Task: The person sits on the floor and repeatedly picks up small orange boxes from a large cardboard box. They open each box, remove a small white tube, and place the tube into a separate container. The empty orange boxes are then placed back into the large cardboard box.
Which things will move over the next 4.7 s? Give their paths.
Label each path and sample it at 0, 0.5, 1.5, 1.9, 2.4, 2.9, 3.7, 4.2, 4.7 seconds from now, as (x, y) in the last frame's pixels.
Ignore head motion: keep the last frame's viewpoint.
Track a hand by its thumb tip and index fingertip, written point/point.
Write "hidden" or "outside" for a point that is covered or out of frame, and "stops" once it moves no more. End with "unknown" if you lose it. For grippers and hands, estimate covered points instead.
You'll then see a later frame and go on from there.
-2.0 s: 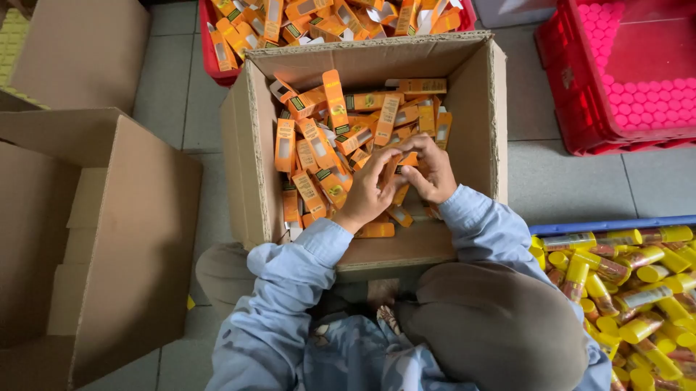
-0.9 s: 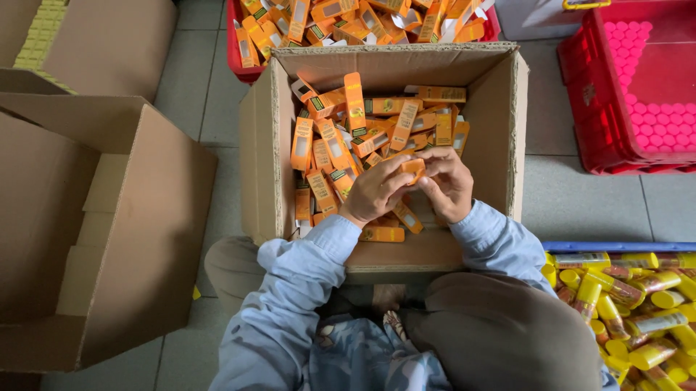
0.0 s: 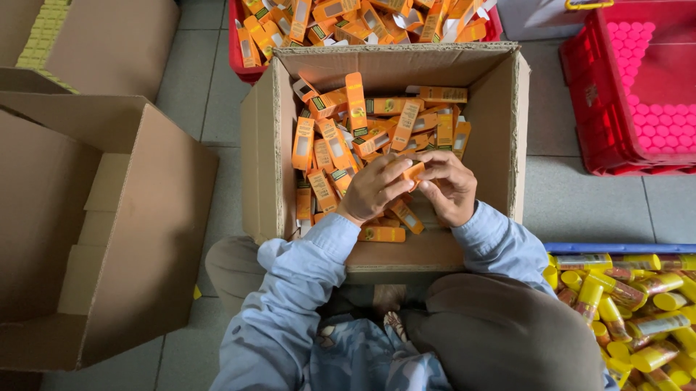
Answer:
small orange carton: (411, 174) (411, 176) (322, 115) hidden hidden hidden hidden hidden hidden
small orange carton: hidden hidden hidden hidden hidden (435, 128) (438, 128) (406, 137) (416, 145)
left hand: (408, 178)/(419, 179) (397, 169)/(421, 185) (314, 107)/(290, 103) (375, 139)/(368, 122) (403, 150)/(402, 143) (432, 158)/(417, 114) (423, 147)/(406, 107) (432, 144)/(421, 123) (418, 135)/(406, 134)
right hand: (420, 183)/(418, 177) (417, 182)/(416, 179) (414, 194)/(424, 187) (437, 177)/(445, 164) (439, 166)/(441, 173) (460, 123)/(456, 122) (455, 118)/(448, 121) (430, 127)/(410, 152) (414, 147)/(427, 111)

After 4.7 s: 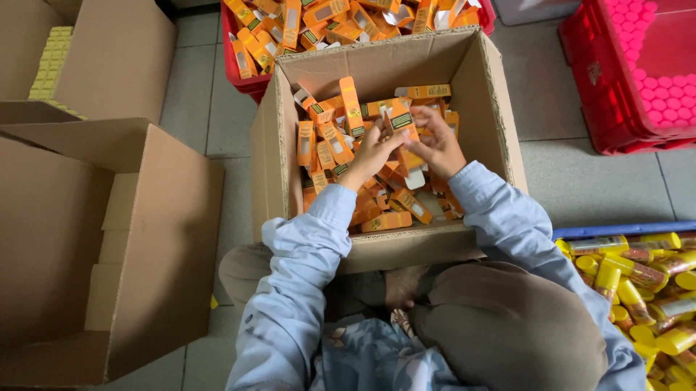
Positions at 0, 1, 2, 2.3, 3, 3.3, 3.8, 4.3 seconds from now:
small orange carton: (405, 139) (411, 141) (422, 138) (423, 141) (419, 141) (416, 145) stops
left hand: (406, 128)/(395, 129) (414, 139)/(410, 118) (420, 149)/(411, 119) (420, 153)/(412, 123) (417, 159)/(419, 143) (414, 161)/(419, 150) (410, 156)/(414, 145) (404, 153)/(410, 146)
right hand: (403, 140)/(412, 105) (420, 130)/(418, 118) (421, 147)/(434, 129) (422, 148)/(433, 123) (426, 152)/(439, 134) (425, 157)/(424, 145) (422, 149)/(418, 141) (415, 153)/(416, 143)

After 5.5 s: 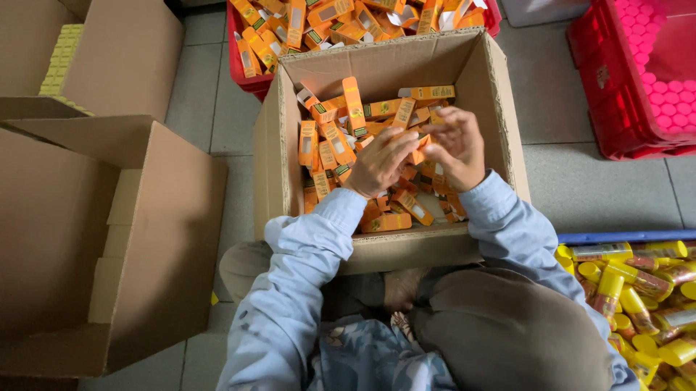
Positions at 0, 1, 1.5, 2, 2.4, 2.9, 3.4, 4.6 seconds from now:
small orange carton: (419, 149) (392, 140) (405, 157) (402, 158) (374, 153) (330, 145) stops
small orange carton: hidden hidden hidden hidden hidden hidden (448, 129) (404, 133)
left hand: (407, 152)/(423, 138) (372, 121)/(381, 130) (397, 130)/(394, 132) (400, 133)/(393, 133) (353, 112)/(336, 86) (375, 119)/(370, 101) (385, 113)/(362, 89) (416, 133)/(396, 112)
right hand: (421, 144)/(444, 119) (418, 150)/(412, 145) (418, 157)/(418, 155) (417, 161)/(425, 163) (445, 147)/(442, 139) (437, 160)/(436, 144) (476, 115)/(474, 110) (433, 124)/(428, 126)

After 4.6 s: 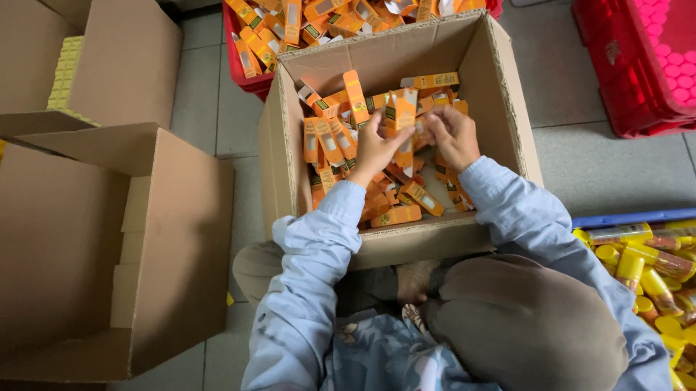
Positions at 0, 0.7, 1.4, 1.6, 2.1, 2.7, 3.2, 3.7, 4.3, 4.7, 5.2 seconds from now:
small orange carton: (401, 128) (380, 104) (405, 124) (408, 127) (408, 137) (401, 141) stops
left hand: (413, 127)/(392, 107) (396, 109)/(371, 90) (419, 147)/(392, 99) (420, 152)/(399, 104) (420, 152)/(403, 112) (416, 148)/(401, 130) (412, 150)/(400, 138) (412, 151)/(399, 138) (410, 149)/(397, 136) (401, 151)/(396, 138) (398, 154)/(394, 140)
right hand: (430, 117)/(425, 119) (412, 232)/(418, 219) (406, 133)/(417, 88) (410, 136)/(416, 106) (405, 147)/(415, 133) (408, 147)/(414, 135) (405, 151)/(409, 143) (406, 142)/(407, 130) (406, 145)/(400, 128) (402, 147)/(399, 130) (404, 148)/(400, 142)

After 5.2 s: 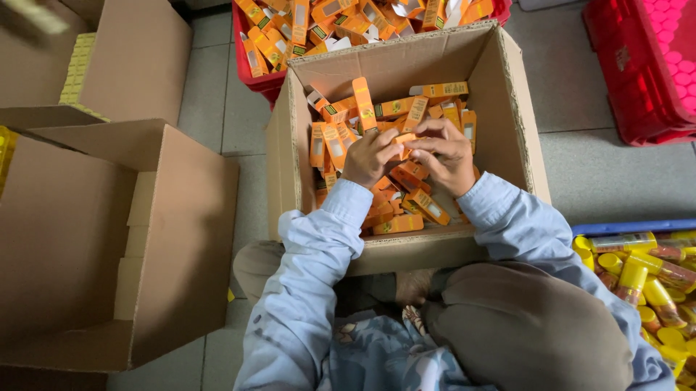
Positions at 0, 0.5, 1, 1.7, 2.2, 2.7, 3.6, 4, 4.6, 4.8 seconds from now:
small orange carton: (403, 146) (406, 149) (388, 141) (390, 139) (391, 156) (434, 114) (443, 119) (429, 100) (343, 101) (335, 106)
left hand: (406, 157)/(402, 143) (398, 148)/(407, 150) (406, 123)/(383, 110) (368, 126)/(382, 135) (381, 118)/(381, 127) (398, 123)/(411, 132) (412, 134)/(410, 126) (410, 126)/(403, 101) (369, 111)/(343, 81) (378, 118)/(358, 91)
right hand: (411, 151)/(408, 146) (409, 150)/(409, 147) (435, 125)/(437, 111) (397, 177)/(395, 159) (418, 152)/(398, 148) (423, 129)/(419, 139) (441, 113)/(407, 121) (449, 106)/(426, 117) (451, 153)/(451, 146) (455, 134)/(455, 114)

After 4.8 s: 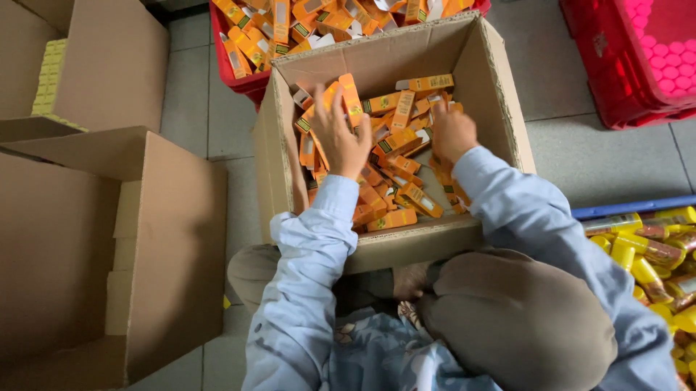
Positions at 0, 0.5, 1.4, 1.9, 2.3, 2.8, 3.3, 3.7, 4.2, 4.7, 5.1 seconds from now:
small orange carton: hidden (403, 121) (395, 130) (400, 117) (407, 127) (410, 132) (408, 131) (411, 132) (414, 124) (411, 133) (411, 130)
left hand: (364, 114)/(342, 87) (418, 145)/(397, 138) (400, 132)/(394, 134) (418, 141)/(392, 119) (407, 134)/(381, 95) (409, 135)/(400, 100) (407, 143)/(403, 111) (408, 143)/(407, 108) (401, 137)/(403, 112) (411, 147)/(403, 115) (409, 145)/(396, 119)
right hand: (442, 126)/(441, 106) (416, 121)/(412, 100) (431, 140)/(390, 115) (403, 141)/(406, 110) (414, 118)/(420, 85) (419, 120)/(414, 106) (414, 124)/(418, 91) (414, 130)/(414, 111) (419, 126)/(423, 106) (418, 129)/(409, 116) (421, 130)/(426, 117)

